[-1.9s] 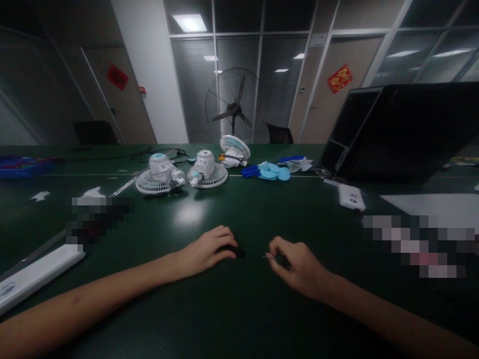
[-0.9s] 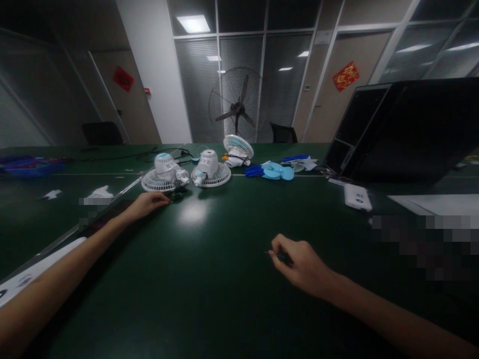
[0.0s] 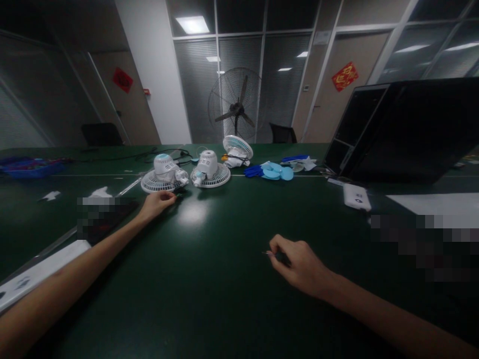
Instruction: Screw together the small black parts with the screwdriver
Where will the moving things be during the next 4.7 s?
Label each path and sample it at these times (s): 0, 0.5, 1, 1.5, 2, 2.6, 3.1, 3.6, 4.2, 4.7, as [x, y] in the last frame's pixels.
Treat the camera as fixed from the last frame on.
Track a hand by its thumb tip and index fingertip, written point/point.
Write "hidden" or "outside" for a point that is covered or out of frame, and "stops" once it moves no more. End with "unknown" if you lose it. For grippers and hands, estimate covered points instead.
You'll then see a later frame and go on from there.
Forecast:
small black-handled screwdriver: [279, 256] [279, 256] [276, 256] [273, 258] [270, 258] [272, 243] stops
small black part: [177, 198] [176, 199] [190, 206] [240, 257] [240, 258] [243, 254] [204, 209] [180, 194] hidden hidden
left hand: [177, 199]/[175, 199] [177, 199]/[174, 199] [192, 208]/[190, 206] [240, 265]/[242, 260] [241, 265]/[242, 259] [239, 264]/[243, 257] [204, 212]/[206, 207] [173, 199]/[182, 194] [178, 199]/[185, 195] [181, 200]/[182, 190]
right hand: [270, 258]/[271, 257] [270, 259]/[270, 258] [269, 259]/[268, 253] [267, 263]/[265, 259] [265, 264]/[261, 260] [268, 248]/[266, 248] [269, 244]/[267, 244] stops

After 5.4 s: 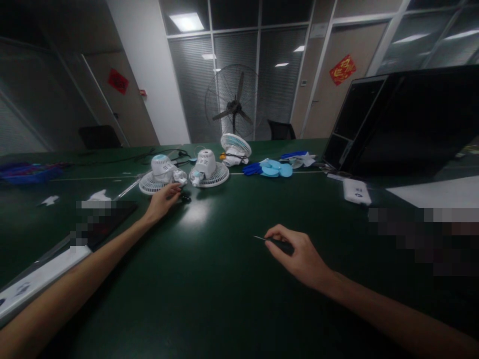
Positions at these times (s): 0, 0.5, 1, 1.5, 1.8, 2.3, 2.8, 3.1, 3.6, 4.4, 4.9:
small black-handled screwdriver: [274, 241] [274, 241] [274, 243] [272, 242] [270, 248] [268, 255] [265, 255] [266, 256] [265, 250] [272, 256] [271, 256]
small black part: [185, 198] [185, 198] [186, 198] [194, 203] [240, 247] [240, 254] [238, 254] [239, 254] [240, 255] [209, 211] [180, 195]
left hand: [181, 194]/[180, 186] [184, 197]/[185, 188] [184, 198]/[186, 190] [195, 206]/[198, 194] [235, 251]/[245, 231] [240, 262]/[250, 240] [241, 263]/[250, 239] [241, 264]/[250, 240] [241, 267]/[252, 241] [209, 214]/[214, 210] [178, 200]/[180, 193]
right hand: [268, 243]/[266, 242] [267, 243]/[265, 242] [266, 243]/[265, 242] [266, 245]/[264, 243] [265, 251]/[261, 248] [265, 259]/[260, 257] [260, 261]/[256, 257] [261, 261]/[257, 258] [260, 255]/[255, 250] [266, 259]/[261, 256] [266, 260]/[261, 257]

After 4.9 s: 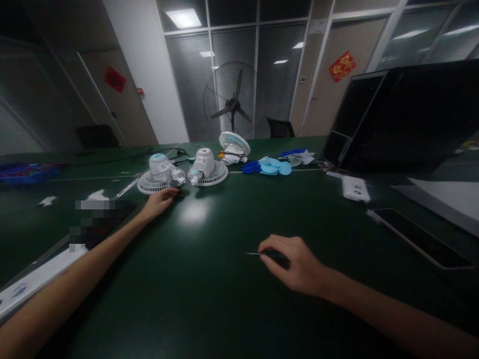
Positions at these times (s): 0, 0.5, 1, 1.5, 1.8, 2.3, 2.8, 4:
small black part: hidden hidden [179, 196] [221, 226] [239, 251] stops
left hand: [176, 199]/[179, 192] [176, 194]/[175, 191] [180, 198]/[179, 194] [218, 227]/[223, 218] [238, 257]/[246, 240] [239, 258]/[246, 242] [238, 259]/[247, 241] [238, 264]/[250, 244]
right hand: [265, 259]/[260, 256] [265, 259]/[259, 256] [264, 258]/[259, 256] [262, 256]/[257, 251] [263, 259]/[258, 257] [261, 259]/[255, 255] [262, 260]/[259, 259] [257, 265]/[251, 260]

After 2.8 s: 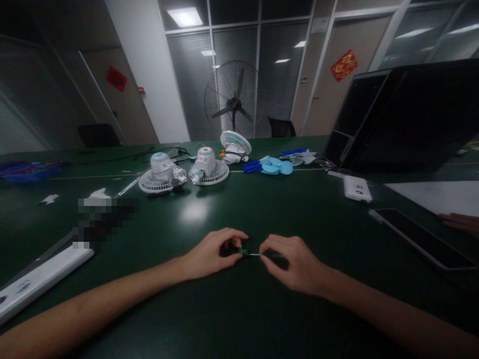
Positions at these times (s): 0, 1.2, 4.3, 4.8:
left hand: [240, 258]/[248, 240] [239, 263]/[251, 243] [187, 199]/[188, 197] [191, 204]/[192, 201]

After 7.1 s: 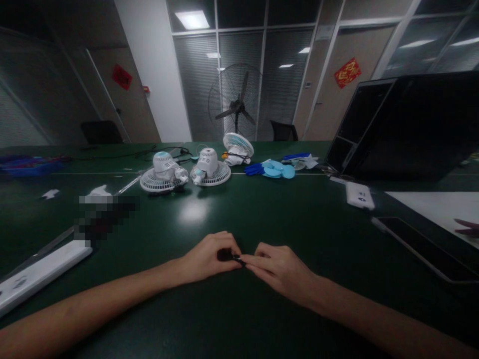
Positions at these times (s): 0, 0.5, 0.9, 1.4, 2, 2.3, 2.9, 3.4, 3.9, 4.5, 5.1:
small black part: [234, 257] [238, 259] [206, 216] [192, 201] [192, 201] hidden hidden hidden hidden hidden hidden
small black part: hidden hidden hidden hidden hidden hidden hidden [193, 200] [210, 218] [234, 254] [235, 251]
left hand: [241, 269]/[242, 261] [241, 272]/[243, 263] [205, 219]/[209, 217] [183, 209]/[185, 197] [186, 202]/[188, 198] [189, 198]/[194, 194] [191, 201]/[194, 198] [190, 200]/[193, 198] [208, 220]/[210, 219] [236, 263]/[239, 256] [236, 265]/[241, 252]
right hand: [252, 268]/[240, 260] [254, 264]/[242, 256] [257, 262]/[244, 253] [256, 262]/[243, 255] [256, 264]/[243, 256] [256, 264]/[243, 256] [256, 265]/[243, 256] [256, 264]/[243, 256] [256, 259]/[245, 251] [257, 261]/[246, 259] [254, 258]/[243, 252]

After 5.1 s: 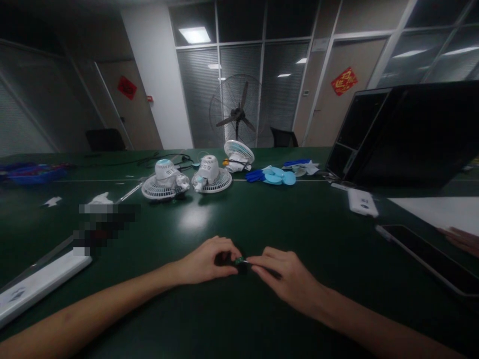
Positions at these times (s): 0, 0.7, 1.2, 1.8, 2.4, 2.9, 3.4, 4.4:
small black-handled screwdriver: [264, 268] [277, 246] [275, 248] [274, 249] [273, 250] [273, 251] [267, 263] [263, 266]
small black part: [237, 261] [246, 251] [187, 208] [185, 208] hidden hidden hidden hidden
small black part: hidden hidden hidden hidden hidden [185, 207] [227, 249] [238, 260]
left hand: [238, 276]/[242, 262] [242, 264]/[250, 259] [186, 213]/[190, 207] [182, 208]/[186, 208] [184, 205]/[184, 198] [183, 207]/[185, 198] [227, 256]/[234, 237] [239, 274]/[248, 250]
right hand: [257, 269]/[245, 263] [268, 245]/[259, 241] [265, 248]/[256, 244] [265, 249]/[255, 245] [264, 250]/[255, 247] [263, 250]/[255, 248] [259, 264]/[249, 259] [255, 267]/[244, 261]

